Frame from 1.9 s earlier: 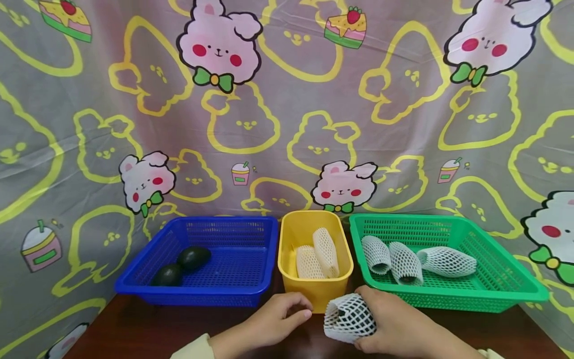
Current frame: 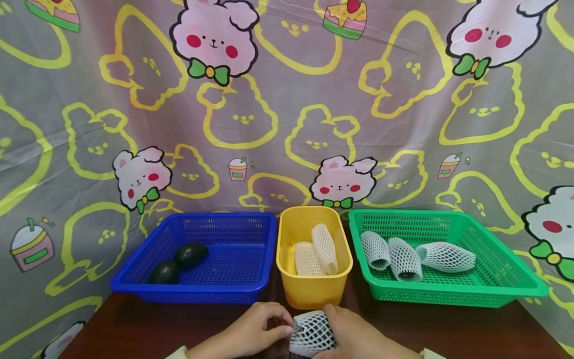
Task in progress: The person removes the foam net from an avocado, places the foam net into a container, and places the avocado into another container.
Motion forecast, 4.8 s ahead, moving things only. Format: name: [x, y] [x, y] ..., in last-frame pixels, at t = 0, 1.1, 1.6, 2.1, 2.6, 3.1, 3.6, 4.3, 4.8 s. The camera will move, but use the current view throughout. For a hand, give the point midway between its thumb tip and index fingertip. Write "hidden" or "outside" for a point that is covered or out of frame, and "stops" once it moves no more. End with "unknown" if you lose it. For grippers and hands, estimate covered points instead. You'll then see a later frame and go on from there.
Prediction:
dark green avocado: [321, 333] [322, 331] [322, 332] [322, 332] [322, 333] [318, 333] [310, 331] [305, 330] [303, 331]
left hand: [293, 331] [300, 324] [303, 325] [307, 328] [312, 335] [315, 340] [307, 336] [303, 333] [302, 334]
right hand: [316, 339] [321, 333] [332, 338] [331, 340] [330, 341] [331, 340] stops

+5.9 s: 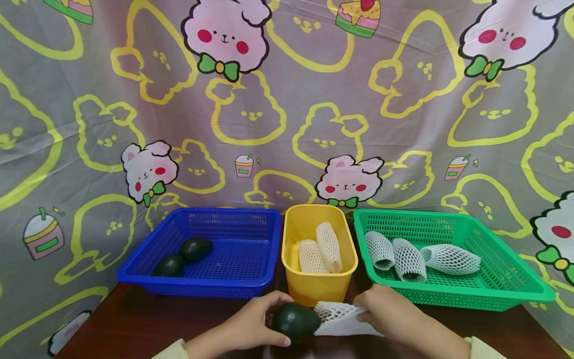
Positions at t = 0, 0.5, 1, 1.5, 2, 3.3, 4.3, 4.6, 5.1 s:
dark green avocado: [295, 322] [290, 319] [287, 317] [288, 318] [287, 318] [286, 317] [285, 316] stops
white foam net sleeve: [346, 319] [358, 312] [351, 290] [330, 239] [316, 233] [305, 244] stops
left hand: [292, 324] [288, 321] [285, 319] [286, 321] [285, 321] [284, 320] [283, 319] [281, 318] [277, 319]
right hand: [357, 323] [369, 316] [357, 293] [335, 244] [320, 241] [308, 252] [309, 252] [309, 249] [310, 240]

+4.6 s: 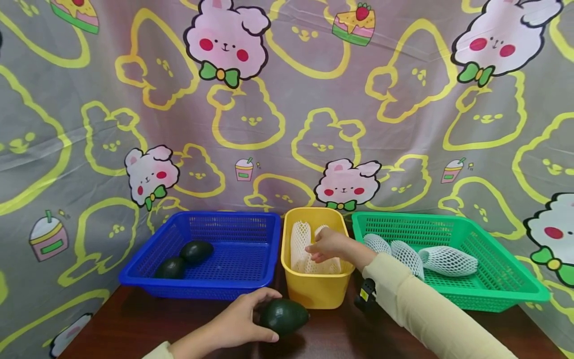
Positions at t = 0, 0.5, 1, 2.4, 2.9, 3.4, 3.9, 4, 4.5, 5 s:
dark green avocado: [283, 316] [281, 316] [271, 309] [223, 253] [210, 251] [205, 256] [204, 261] [204, 261] [206, 266] [207, 267]
left hand: [281, 319] [277, 319] [266, 311] [218, 255] [207, 254] [200, 260] [197, 265] [197, 265] [199, 269] [200, 269]
right hand: [309, 250] [309, 242] [301, 247] [268, 296] [262, 290] [263, 284] stops

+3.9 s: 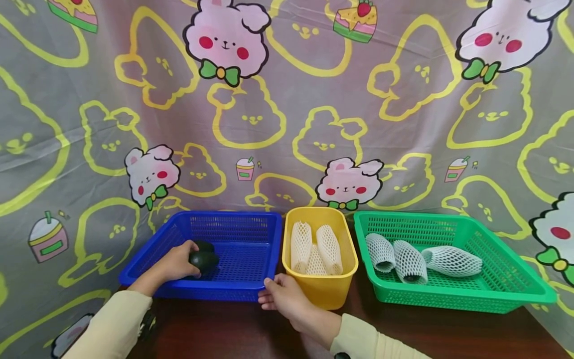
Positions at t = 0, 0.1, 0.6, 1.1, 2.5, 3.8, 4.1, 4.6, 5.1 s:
left hand: [198, 265] [198, 265] [200, 269] [201, 269] [203, 262] [219, 256] [230, 259] [256, 275] [291, 300]
right hand: [264, 284] [265, 284] [264, 284] [264, 284] [264, 287] [279, 289] [288, 282] [308, 270] [331, 263]

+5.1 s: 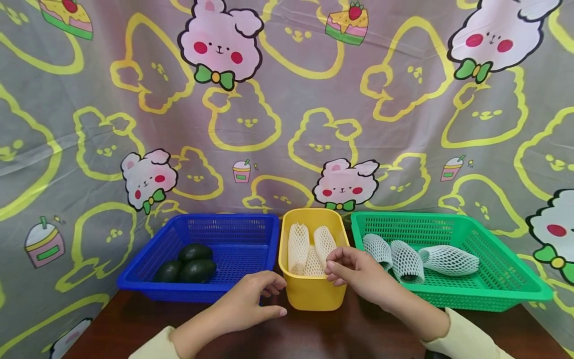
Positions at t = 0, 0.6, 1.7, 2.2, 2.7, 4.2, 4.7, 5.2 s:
avocado in white foam net: [450, 261] [450, 261] [450, 261] [450, 261] [438, 260] [436, 258] [436, 258] [439, 255]
left hand: [286, 301] [337, 319] [374, 302] [379, 297] [379, 291] unknown
right hand: [326, 263] [360, 253] [431, 244] [444, 247] [443, 253] [447, 262] [448, 262] [453, 259]

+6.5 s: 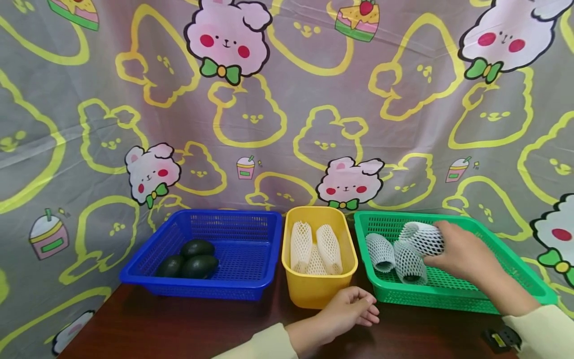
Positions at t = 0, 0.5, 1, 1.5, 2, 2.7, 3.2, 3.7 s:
avocado in white foam net: [426, 239] [409, 253] [383, 275] [353, 304] [328, 324] [316, 332] stops
left hand: [375, 303] [357, 312] [333, 312] [314, 312] [296, 314] [286, 314] [286, 321] [293, 321]
right hand: [428, 246] [410, 255] [385, 277] [354, 306] [331, 326] [319, 337] [315, 334] [314, 332]

